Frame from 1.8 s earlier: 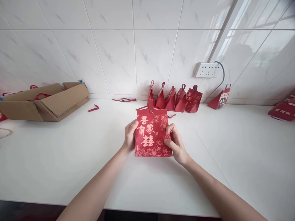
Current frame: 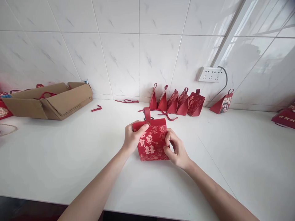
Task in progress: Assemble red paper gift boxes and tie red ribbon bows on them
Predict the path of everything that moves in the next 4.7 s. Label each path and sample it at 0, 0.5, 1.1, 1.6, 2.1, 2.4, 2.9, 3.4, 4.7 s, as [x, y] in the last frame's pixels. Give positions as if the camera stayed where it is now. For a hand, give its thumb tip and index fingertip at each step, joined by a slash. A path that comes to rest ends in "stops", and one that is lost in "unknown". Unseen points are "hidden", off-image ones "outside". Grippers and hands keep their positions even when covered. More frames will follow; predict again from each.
red floral triangular gift box with loop handle: [152, 141] [155, 144] [156, 144] [156, 143] [157, 144] [157, 146] [157, 145] [157, 146] [163, 144]
left hand: [148, 124]/[142, 132] [157, 131]/[156, 135] [157, 130]/[155, 135] [157, 130]/[152, 137] [157, 130]/[151, 138] [157, 131]/[152, 139] [157, 131]/[153, 138] [158, 132]/[153, 138] [153, 132]/[148, 137]
right hand: [167, 148]/[170, 147] [163, 137]/[160, 135] [161, 132]/[157, 129] [164, 131]/[159, 129] [163, 129]/[162, 129] [163, 133]/[163, 133] [163, 131]/[165, 128] [163, 132]/[165, 124] [165, 146]/[165, 144]

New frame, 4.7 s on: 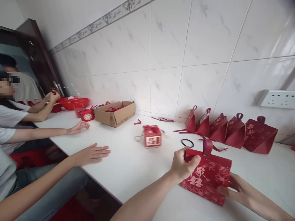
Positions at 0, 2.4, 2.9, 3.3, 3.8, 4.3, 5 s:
red floral triangular gift box with loop handle: [207, 176] [176, 119] stops
red gift box with ribbon bow and cord handles: [153, 136] [153, 136] [180, 130] [187, 134] [213, 160] [231, 170] [231, 156]
left hand: [199, 156]/[193, 161] [195, 168]/[192, 171] [194, 161]/[189, 167] [189, 154]/[187, 160] [185, 143]/[189, 145] [199, 155]/[203, 155] [202, 157]/[198, 158]

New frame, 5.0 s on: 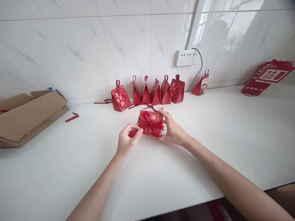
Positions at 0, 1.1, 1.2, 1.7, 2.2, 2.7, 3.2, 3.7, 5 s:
left hand: [142, 129]/[140, 132] [144, 131]/[139, 130] [143, 130]/[138, 126] [141, 127]/[137, 130] [140, 126]/[135, 130] [138, 124]/[133, 130] stops
right hand: [158, 136]/[157, 109] [155, 136]/[156, 115] [156, 134]/[157, 120] [157, 127]/[160, 130] [159, 122]/[163, 128] stops

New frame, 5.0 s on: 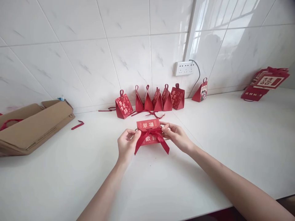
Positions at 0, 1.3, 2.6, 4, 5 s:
red gift box with ribbon bow and cord handles: [149, 132] [150, 132] [156, 126] [152, 129] [157, 123]
left hand: [139, 130]/[135, 135] [140, 130]/[134, 139] [133, 134]/[134, 132] [136, 132]/[136, 134] [147, 135]/[143, 138]
right hand: [161, 126]/[165, 133] [158, 144]/[157, 117] [159, 138]/[166, 111] [158, 141]/[160, 116] [159, 137]/[166, 112]

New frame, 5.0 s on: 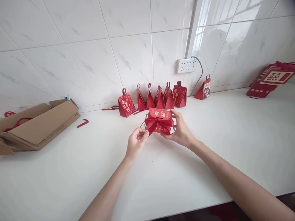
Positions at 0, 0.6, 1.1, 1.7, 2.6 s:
red gift box with ribbon bow and cord handles: [159, 122] [159, 126] [161, 123] [162, 120] [156, 128]
left hand: [149, 133]/[146, 136] [150, 133]/[149, 137] [132, 132]/[135, 139] [131, 131]/[136, 136] [149, 138]/[148, 138]
right hand: [161, 135]/[168, 111] [160, 135]/[167, 112] [169, 120]/[163, 119] [175, 117]/[165, 118] [159, 142]/[167, 114]

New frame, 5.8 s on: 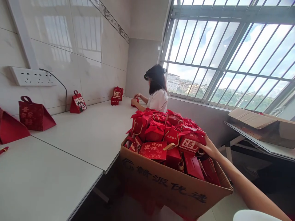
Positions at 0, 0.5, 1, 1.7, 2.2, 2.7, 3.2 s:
red gift box with ribbon bow and cord handles: [191, 142] [199, 149] hidden hidden hidden hidden hidden

